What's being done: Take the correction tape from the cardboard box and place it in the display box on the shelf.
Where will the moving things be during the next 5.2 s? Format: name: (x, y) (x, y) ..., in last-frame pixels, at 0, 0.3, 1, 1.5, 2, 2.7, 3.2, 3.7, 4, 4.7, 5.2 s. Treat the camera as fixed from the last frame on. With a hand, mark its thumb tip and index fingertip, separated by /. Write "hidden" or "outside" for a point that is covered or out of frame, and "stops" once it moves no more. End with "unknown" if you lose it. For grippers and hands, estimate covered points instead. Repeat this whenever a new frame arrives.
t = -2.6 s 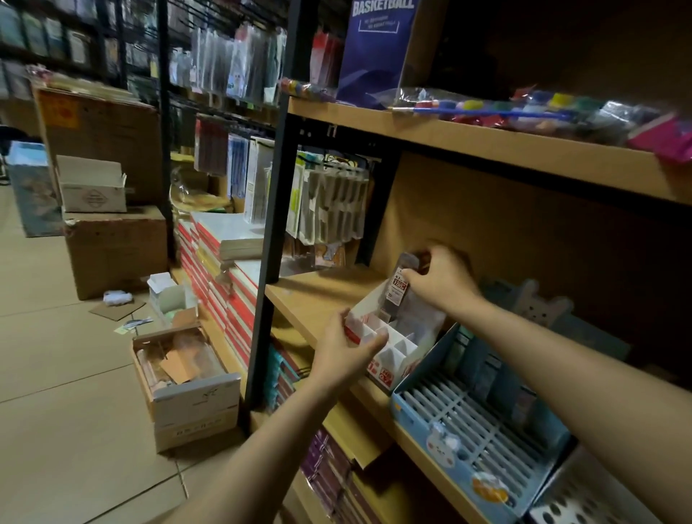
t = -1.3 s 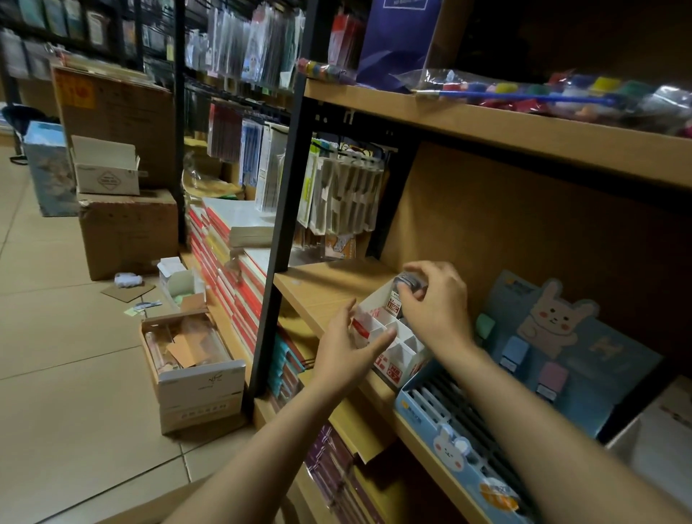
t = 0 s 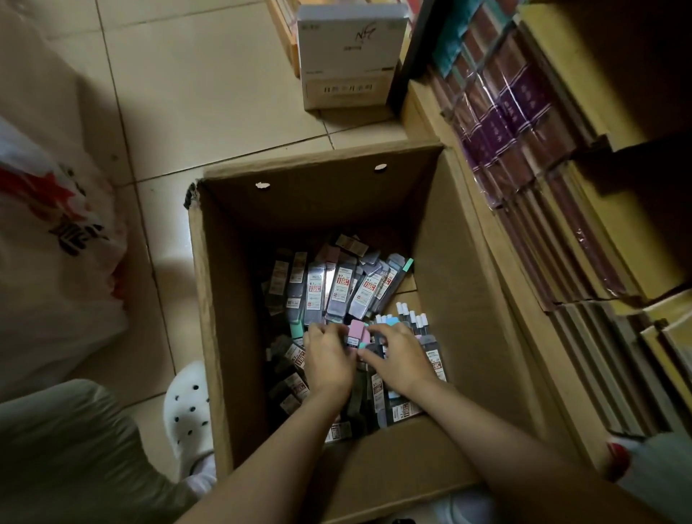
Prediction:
slim pink case: (356, 337) (360, 342) (348, 317) (308, 312) (304, 305) outside outside outside outside hidden hidden
gray case with white label: (367, 293) (367, 293) (371, 332) (325, 312) (320, 304) outside outside outside outside outside hidden
left hand: (354, 345)/(343, 325) (361, 344)/(349, 327) (354, 309)/(360, 318) (331, 308)/(324, 310) (329, 308)/(322, 300) unknown
right hand: (358, 349)/(366, 323) (361, 345)/(364, 321) (365, 301)/(373, 305) (347, 370)/(355, 331) (361, 365)/(361, 337) unknown

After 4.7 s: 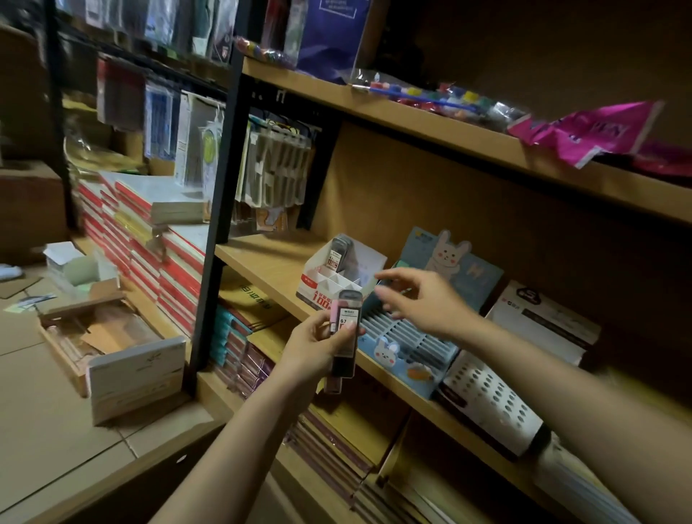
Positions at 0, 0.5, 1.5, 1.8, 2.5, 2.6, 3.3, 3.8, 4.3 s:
slim pink case: (334, 337) (300, 330) (280, 304) (287, 302) (343, 312) (366, 315) (457, 317) (454, 322) (453, 330)
gray case with white label: (346, 333) (367, 282) (353, 244) (358, 258) (355, 265) stops
left hand: (354, 322)/(357, 315) (318, 314)/(327, 304) (284, 302)/(284, 284) (291, 299)/(291, 284) (348, 310)/(347, 292) (371, 312)/(371, 294) (400, 399)/(409, 350) (397, 399)/(410, 350) (393, 400)/(410, 350)
right hand: (376, 289)/(371, 276) (376, 268)/(383, 253) (356, 228)/(363, 217) (364, 243)/(369, 241) (346, 275)/(346, 262) (370, 283)/(368, 273) (460, 295)/(464, 286) (461, 294)/(464, 295) (443, 312)/(448, 291)

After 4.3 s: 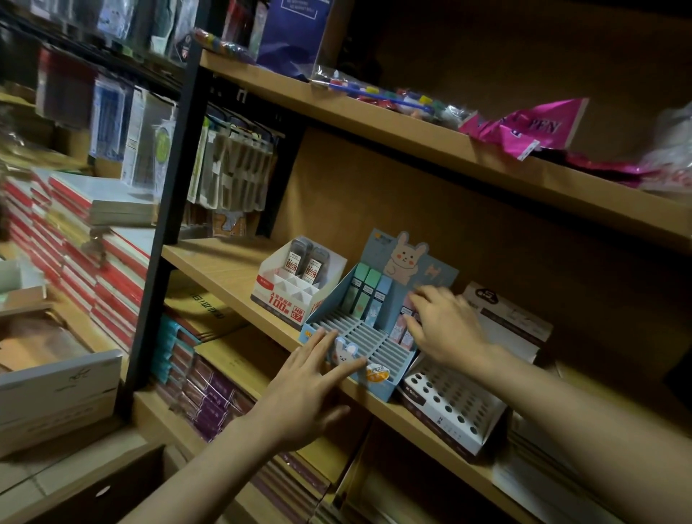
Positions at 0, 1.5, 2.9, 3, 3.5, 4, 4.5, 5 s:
slim green case: hidden outside outside outside outside (231, 416) (301, 346) (289, 349)
slim pink case: hidden outside outside outside outside (253, 416) (320, 347) (307, 348)
slim green case: hidden hidden outside outside outside (323, 406) (413, 279) (363, 286)
left hand: (351, 404)/(368, 349) outside outside outside outside (258, 421)/(262, 395) (316, 352)/(323, 337) (308, 353)/(310, 335)
right hand: (402, 312)/(407, 292) outside outside outside outside (320, 382)/(333, 365) (417, 260)/(424, 246) (371, 266)/(377, 263)

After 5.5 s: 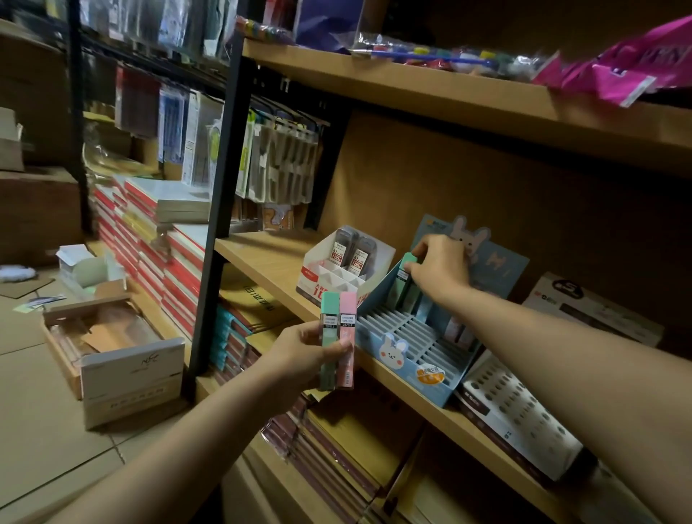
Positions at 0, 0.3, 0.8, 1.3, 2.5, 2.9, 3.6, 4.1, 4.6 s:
slim green case: (329, 340) (335, 338) (340, 326) (369, 347) (418, 283) (420, 282) (417, 287) stops
slim pink case: (346, 340) (354, 337) (446, 278) (478, 309) (473, 332) (473, 332) hidden hidden hidden
left hand: (348, 344)/(352, 326) (355, 342)/(359, 325) (351, 321)/(366, 327) (378, 348)/(384, 349) (378, 331)/(378, 305) (375, 371)/(394, 319) (359, 388)/(387, 327) outside outside
right hand: (407, 261)/(413, 258) (407, 254)/(414, 237) (453, 258)/(455, 236) (477, 291)/(480, 276) (427, 265)/(434, 245) (426, 264)/(432, 251) (412, 271)/(420, 243) outside outside

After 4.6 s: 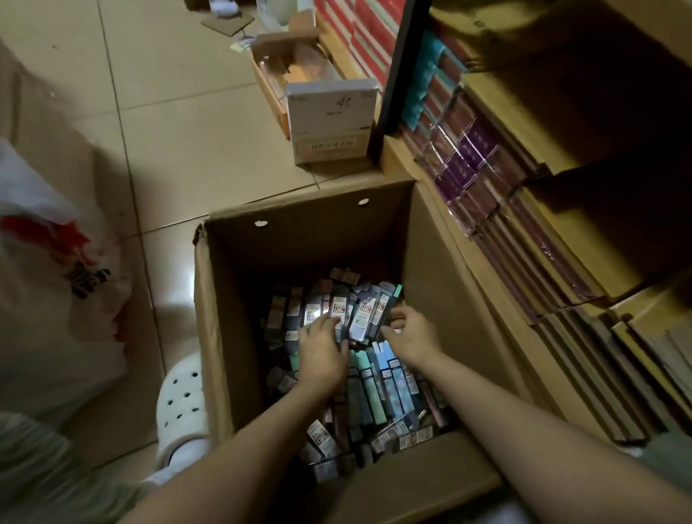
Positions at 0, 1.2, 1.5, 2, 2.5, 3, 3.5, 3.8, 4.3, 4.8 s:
pair of gray labeled cases: (351, 314) (364, 310) (353, 305) (346, 298) (406, 193) outside outside outside outside outside
slim green case: (387, 310) (387, 310) (387, 310) (387, 305) (430, 226) hidden outside outside outside outside
left hand: (346, 336)/(336, 313) (354, 322)/(353, 307) (360, 305)/(358, 301) (351, 296)/(345, 293) (413, 202)/(410, 180) outside outside outside outside outside
right hand: (382, 327)/(390, 314) (370, 327)/(379, 309) (385, 309)/(385, 301) (387, 305)/(389, 294) (425, 224)/(472, 145) unknown

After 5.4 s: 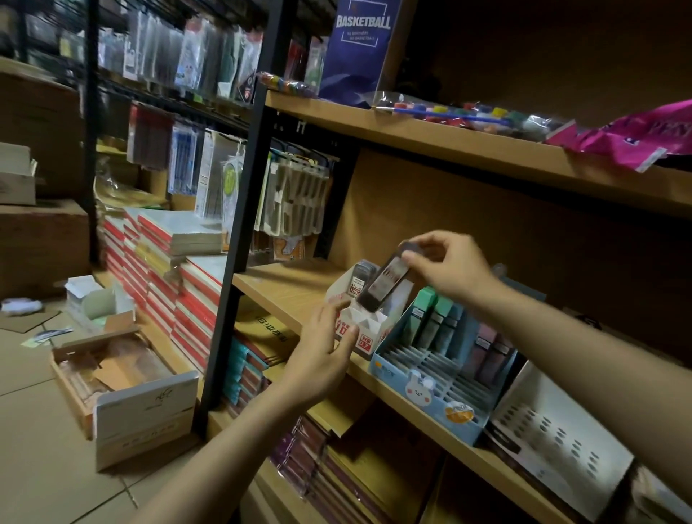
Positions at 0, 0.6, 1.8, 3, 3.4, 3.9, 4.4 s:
pair of gray labeled cases: (388, 278) (383, 283) (374, 291) stops
slim green case: hidden hidden hidden outside outside outside (322, 414)
gray case with white label: hidden hidden hidden hidden hidden outside (409, 371)
left hand: (360, 323)/(360, 295) (355, 340)/(360, 303) outside outside outside outside (329, 407)/(336, 356)
right hand: (402, 256)/(402, 247) (387, 262)/(399, 262) outside/(310, 512) outside outside outside (412, 357)/(424, 329)

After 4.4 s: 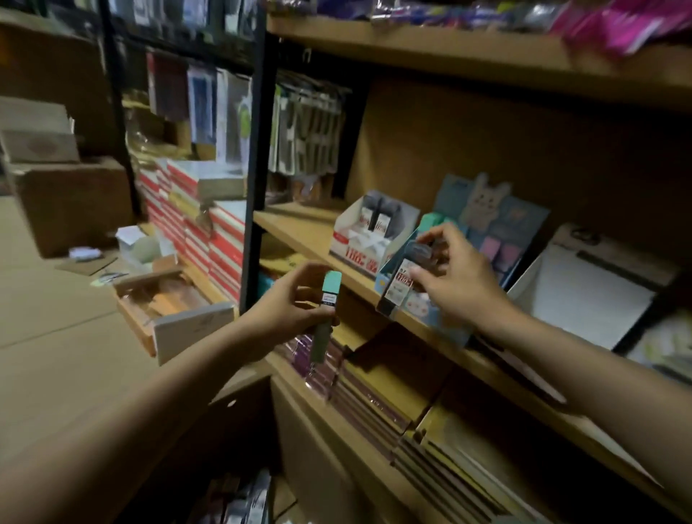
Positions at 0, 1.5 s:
slim green case: (325, 316) (359, 269)
gray case with white label: (402, 281) (376, 211)
left hand: (332, 310)/(338, 269) (363, 264)/(363, 252)
right hand: (405, 269)/(417, 243) (365, 246)/(366, 227)

